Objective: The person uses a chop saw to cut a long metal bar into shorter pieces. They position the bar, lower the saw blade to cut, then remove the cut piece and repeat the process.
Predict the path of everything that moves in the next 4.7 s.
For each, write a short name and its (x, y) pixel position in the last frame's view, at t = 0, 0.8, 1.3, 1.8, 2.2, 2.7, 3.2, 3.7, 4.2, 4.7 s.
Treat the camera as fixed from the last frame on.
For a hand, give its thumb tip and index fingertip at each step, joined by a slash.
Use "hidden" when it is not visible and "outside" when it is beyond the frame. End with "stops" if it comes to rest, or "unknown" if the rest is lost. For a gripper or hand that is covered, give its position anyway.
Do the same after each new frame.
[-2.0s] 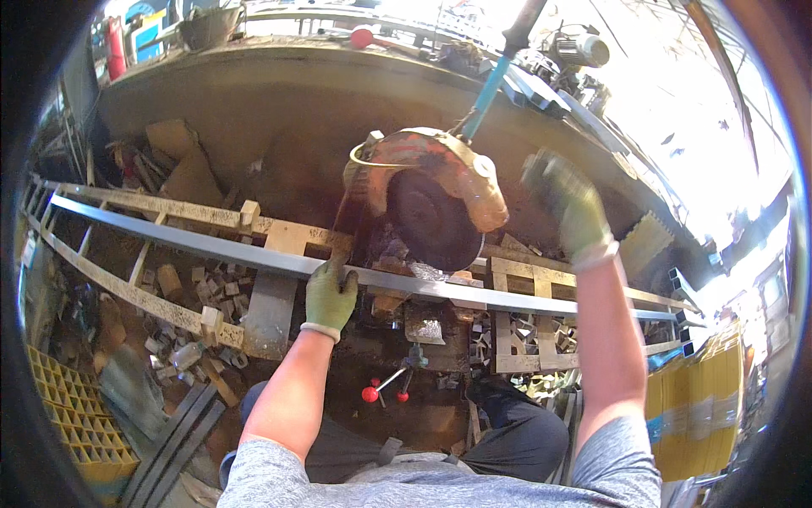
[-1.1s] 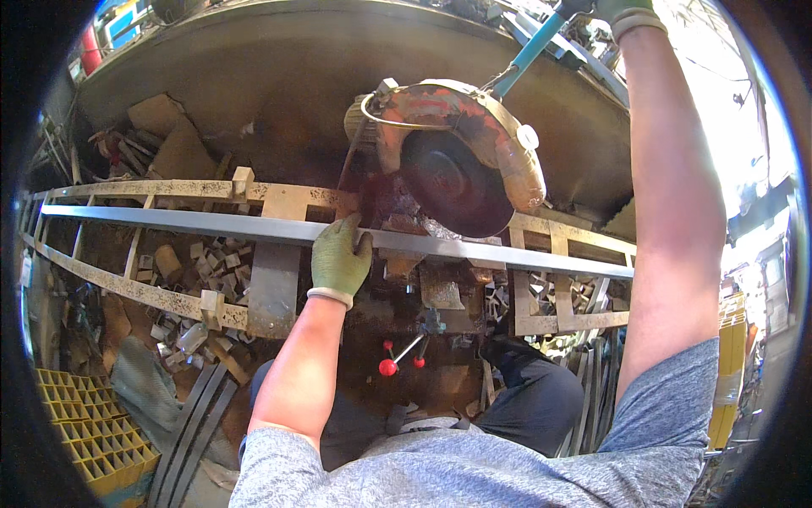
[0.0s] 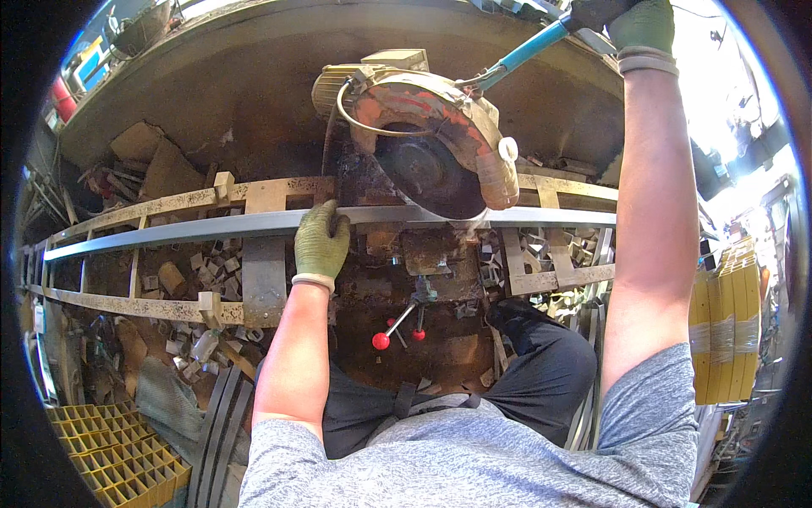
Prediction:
chop saw head with blue handle: (433, 135) (428, 136) (435, 137) (439, 140) (437, 143) (435, 148) (445, 151) stops
right hand: outside outside outside (670, 7)/(657, 12) (669, 19)/(657, 18) (680, 51)/(670, 41) (694, 84)/(684, 72) (701, 109)/(688, 93) (702, 113)/(690, 98) (699, 118)/(692, 103)

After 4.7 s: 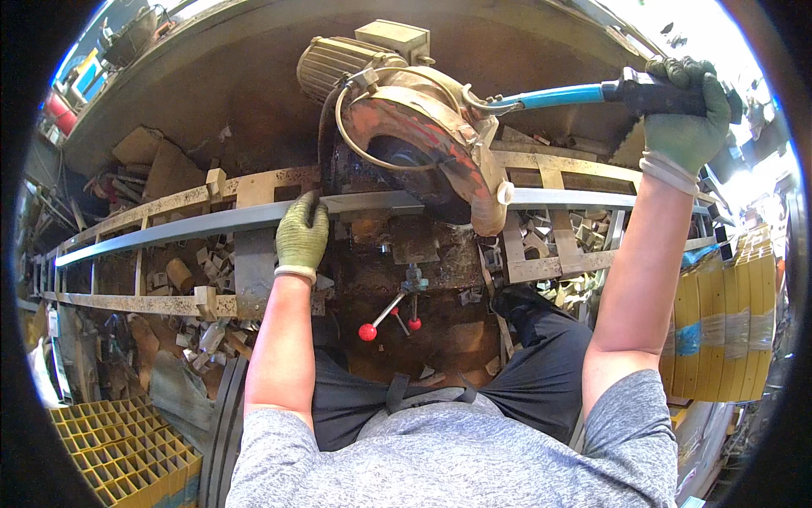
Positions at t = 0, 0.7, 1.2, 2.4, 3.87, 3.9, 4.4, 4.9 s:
chop saw head with blue handle: (424, 136) (423, 133) (402, 89) (384, 89) stops
long grey square metal tube: (232, 218) (232, 218) (232, 218) (232, 218) (233, 216) (235, 218) (236, 253) (204, 275)
vise handle with red knobs: (393, 311) (393, 311) (393, 311) (412, 298) (379, 320) stops
left hand: (320, 205)/(312, 194) (327, 205)/(317, 192) (330, 209)/(321, 193) (398, 312)/(384, 311) (288, 200)/(288, 210) (290, 205)/(291, 214) (189, 245)/(204, 238) (131, 287)/(147, 266)
right hand: (710, 87)/(701, 69) (695, 30)/(681, 23) outside (431, 308)/(439, 304) (375, 303)/(368, 270) (369, 294)/(361, 260) (356, 265)/(343, 232) (368, 270)/(356, 231)

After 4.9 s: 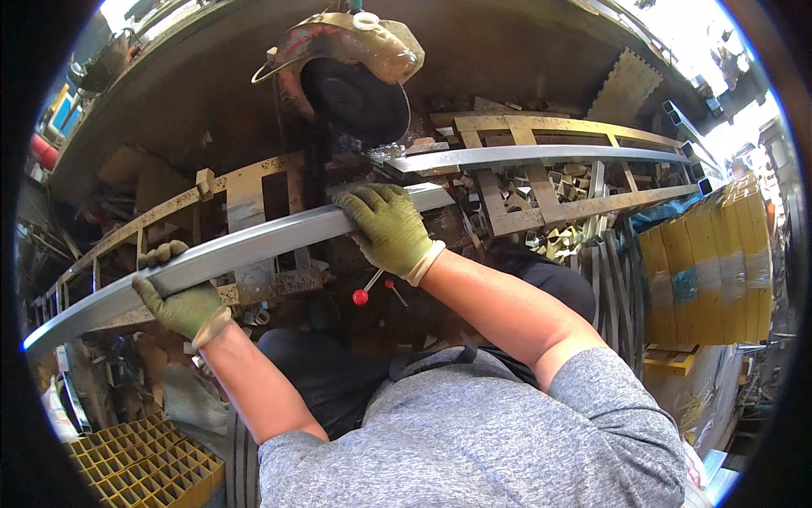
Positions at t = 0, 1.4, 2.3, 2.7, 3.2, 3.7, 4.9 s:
long grey square metal tube: (203, 263) (225, 482) (223, 482) (232, 497) (235, 495) (231, 490) hidden
left hand: (136, 279)/(149, 258) (212, 485)/(210, 469) (216, 473)/(217, 466) (226, 499)/(224, 489) (230, 489)/(230, 483) (226, 441)/(232, 434) (225, 374)/(219, 363)
right hand: (354, 233)/(338, 197) (288, 319)/(243, 314) (240, 395)/(211, 392) (248, 429)/(228, 425) (257, 418)/(233, 411) (244, 421)/(223, 421) (398, 293)/(383, 277)

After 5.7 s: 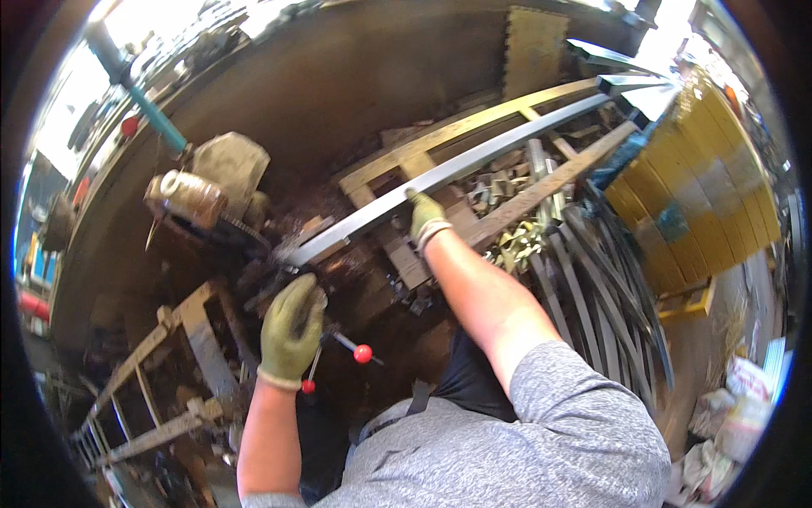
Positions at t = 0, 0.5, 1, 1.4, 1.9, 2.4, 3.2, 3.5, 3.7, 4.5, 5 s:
grey square tube offcut with mitred end: (447, 171) (487, 164) (497, 194) (462, 228) (527, 286) (620, 303) (589, 285) (587, 273) (582, 280) (534, 348) (517, 327)
left hand: (317, 306)/(312, 282) (349, 286)/(330, 233) (263, 382)/(244, 349) (264, 429)/(235, 398) (416, 453)/(380, 414) (607, 462)/(591, 418) (264, 384)/(263, 367) (250, 388)/(251, 373) (250, 390)/(250, 376) (269, 363)/(266, 350) (255, 374)/(248, 357)
right hand: (407, 188)/(408, 195) (446, 176)/(438, 182) (456, 189)/(434, 191) (430, 225)/(405, 224) (497, 205)/(486, 211) (592, 215)/(589, 229) (568, 398)/(588, 387) (563, 331)/(586, 322) (563, 332)/(578, 324) (551, 468)/(556, 462) (551, 423)/(553, 422)

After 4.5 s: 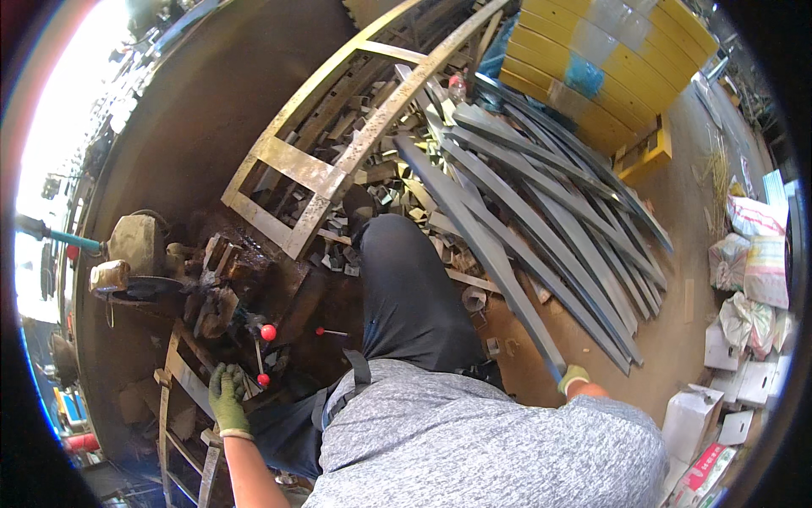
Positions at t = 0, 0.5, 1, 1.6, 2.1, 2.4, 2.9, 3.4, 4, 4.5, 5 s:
grey square tube offcut with mitred end: (488, 260) (461, 246) (463, 264) hidden hidden hidden hidden hidden hidden hidden hidden
grey square metal tube with straight end: outside outside outside outside outside (319, 34) (330, 71) (317, 69) (282, 119) (268, 148) (267, 154)
left hand: (225, 372)/(223, 363) (213, 384)/(206, 374) (238, 381)/(233, 367) (221, 357)/(216, 339) (222, 327)/(215, 302) (237, 208)/(204, 172) (255, 249)/(245, 219) (273, 203)/(265, 187) (253, 222)/(234, 202) (246, 254)/(225, 241) (248, 253)/(226, 246)
right hand: (562, 378)/(566, 370) (544, 331)/(546, 328) (459, 182)/(461, 183) outside (345, 35)/(335, 42) (276, 128)/(265, 136) (296, 160)/(297, 169) (320, 143)/(333, 124) (279, 181)/(262, 164) (265, 212)/(250, 195) (255, 225)/(244, 207)

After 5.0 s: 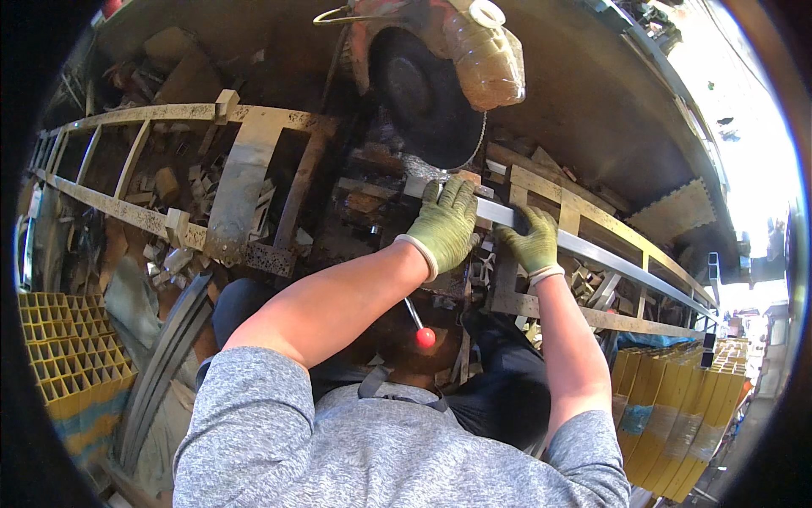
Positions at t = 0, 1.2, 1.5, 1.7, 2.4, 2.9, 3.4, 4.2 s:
chop saw head with blue handle: (438, 70) (438, 70) (438, 70) (438, 70) (438, 70) (438, 70) (438, 70) (424, 56)
vise handle with red knobs: (417, 321) (373, 295) (371, 297) (369, 295) (362, 296) (366, 303) stops
left hand: (476, 238)/(472, 197) (371, 334)/(381, 321) (357, 278)/(356, 282) (368, 288)/(356, 292) (339, 268)/(365, 284) (379, 273)/(390, 260) (302, 165)/(314, 161) (318, 169)/(329, 164)
right hand: (500, 228)/(514, 205) (492, 218)/(493, 202) (492, 217)/(493, 201) (492, 215)/(491, 201) (349, 301)/(368, 287) (385, 328)/(389, 317) (674, 9)/outside unknown

